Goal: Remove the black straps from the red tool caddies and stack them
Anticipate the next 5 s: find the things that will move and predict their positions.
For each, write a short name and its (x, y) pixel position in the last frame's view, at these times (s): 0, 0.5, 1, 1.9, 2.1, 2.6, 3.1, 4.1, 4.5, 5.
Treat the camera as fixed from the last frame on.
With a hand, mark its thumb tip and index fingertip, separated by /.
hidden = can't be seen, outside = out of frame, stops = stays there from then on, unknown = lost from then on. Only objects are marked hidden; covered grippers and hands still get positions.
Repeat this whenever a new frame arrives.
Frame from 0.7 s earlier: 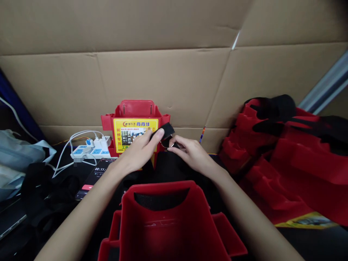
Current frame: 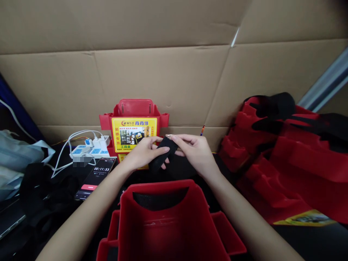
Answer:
black strap with metal rings: (167, 147) (163, 147) (169, 145) (168, 154) (165, 152) (157, 151) (160, 156) (166, 155) stops
left hand: (169, 147)/(170, 146) (170, 149)/(166, 154) unknown
right hand: (172, 136)/(166, 135) (166, 147)/(162, 138) (170, 144)/(175, 148) (172, 152)/(170, 149) (170, 152)/(165, 148) (184, 136)/(179, 135) (165, 153)/(161, 145) (169, 155)/(166, 147) (166, 155)/(162, 154) (166, 151)/(162, 150)

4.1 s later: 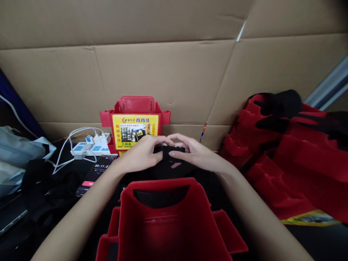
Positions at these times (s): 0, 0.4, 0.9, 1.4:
left hand: (162, 152)/(177, 146) (159, 154)/(163, 149) stops
right hand: (170, 153)/(167, 145) (167, 153)/(163, 152) (167, 149)/(163, 148) (165, 148)/(162, 146)

